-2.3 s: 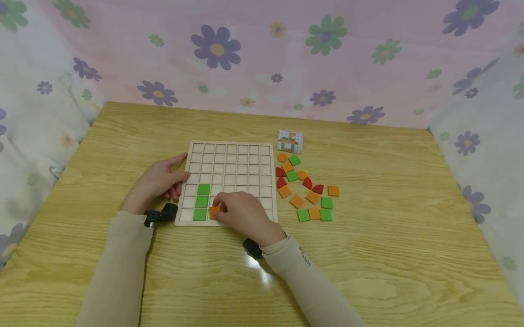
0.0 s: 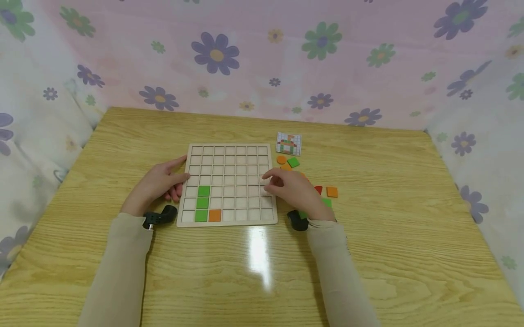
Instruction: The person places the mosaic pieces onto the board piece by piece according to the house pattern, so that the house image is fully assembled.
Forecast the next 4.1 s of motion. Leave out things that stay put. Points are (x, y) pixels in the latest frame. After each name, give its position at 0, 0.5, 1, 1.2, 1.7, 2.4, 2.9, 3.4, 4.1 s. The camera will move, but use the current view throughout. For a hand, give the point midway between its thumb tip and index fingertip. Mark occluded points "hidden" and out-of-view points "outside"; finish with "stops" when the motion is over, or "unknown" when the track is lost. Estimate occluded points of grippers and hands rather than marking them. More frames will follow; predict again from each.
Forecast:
orange square tile: (283, 192) (283, 193) (283, 193) (281, 193) (282, 194) (283, 195) (281, 193) (268, 193) (244, 201)
right hand: (268, 185) (281, 189) (287, 194) (287, 195) (287, 196) (286, 198) (285, 193) (274, 193) (247, 198)

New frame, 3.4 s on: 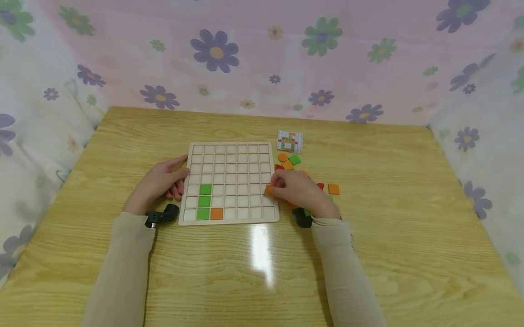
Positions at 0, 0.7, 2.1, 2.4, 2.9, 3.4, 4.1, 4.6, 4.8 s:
orange square tile: (269, 191) (245, 199) (231, 211) stops
right hand: (275, 191) (249, 196) (231, 212) (230, 212) (232, 211) (233, 212) (241, 205) (257, 192) (264, 187)

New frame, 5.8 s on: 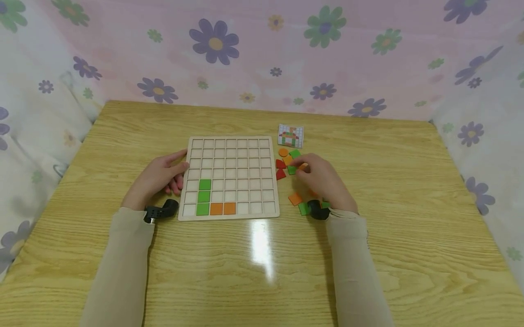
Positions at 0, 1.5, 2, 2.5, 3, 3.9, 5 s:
green square tile: (292, 170) (291, 171) (290, 173) (290, 170) (280, 174) (253, 194) (244, 205)
right hand: (299, 170) (297, 172) (295, 174) (292, 170) (282, 173) (253, 194) (244, 204)

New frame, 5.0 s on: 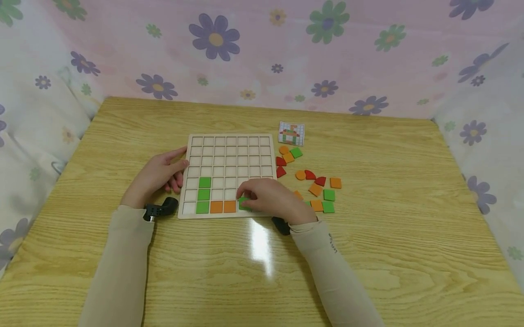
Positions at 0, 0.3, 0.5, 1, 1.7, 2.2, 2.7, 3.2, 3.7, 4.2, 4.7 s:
right hand: (244, 203) (243, 205) (244, 205) (245, 201) (271, 192) (303, 188) (327, 190) (332, 197) stops

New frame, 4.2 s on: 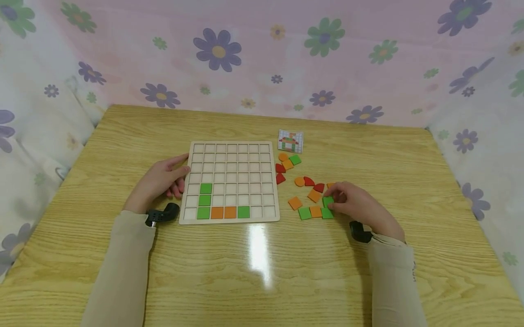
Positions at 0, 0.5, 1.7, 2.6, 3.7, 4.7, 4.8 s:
green square tile: (328, 202) (327, 202) (319, 196) (272, 196) (248, 197) (243, 199) (243, 199)
right hand: (332, 203) (332, 202) (319, 195) (274, 199) (253, 197) (249, 202) (248, 203)

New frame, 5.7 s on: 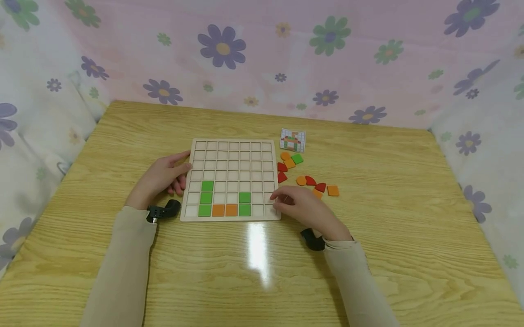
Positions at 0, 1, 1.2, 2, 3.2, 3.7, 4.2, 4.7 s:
green square tile: (307, 211) (307, 211) (305, 212) (306, 212) (306, 201) (290, 198) (274, 198) (259, 197)
right hand: (277, 205) (307, 208) (307, 210) (309, 214) (305, 202) (291, 200) (276, 201) (264, 197)

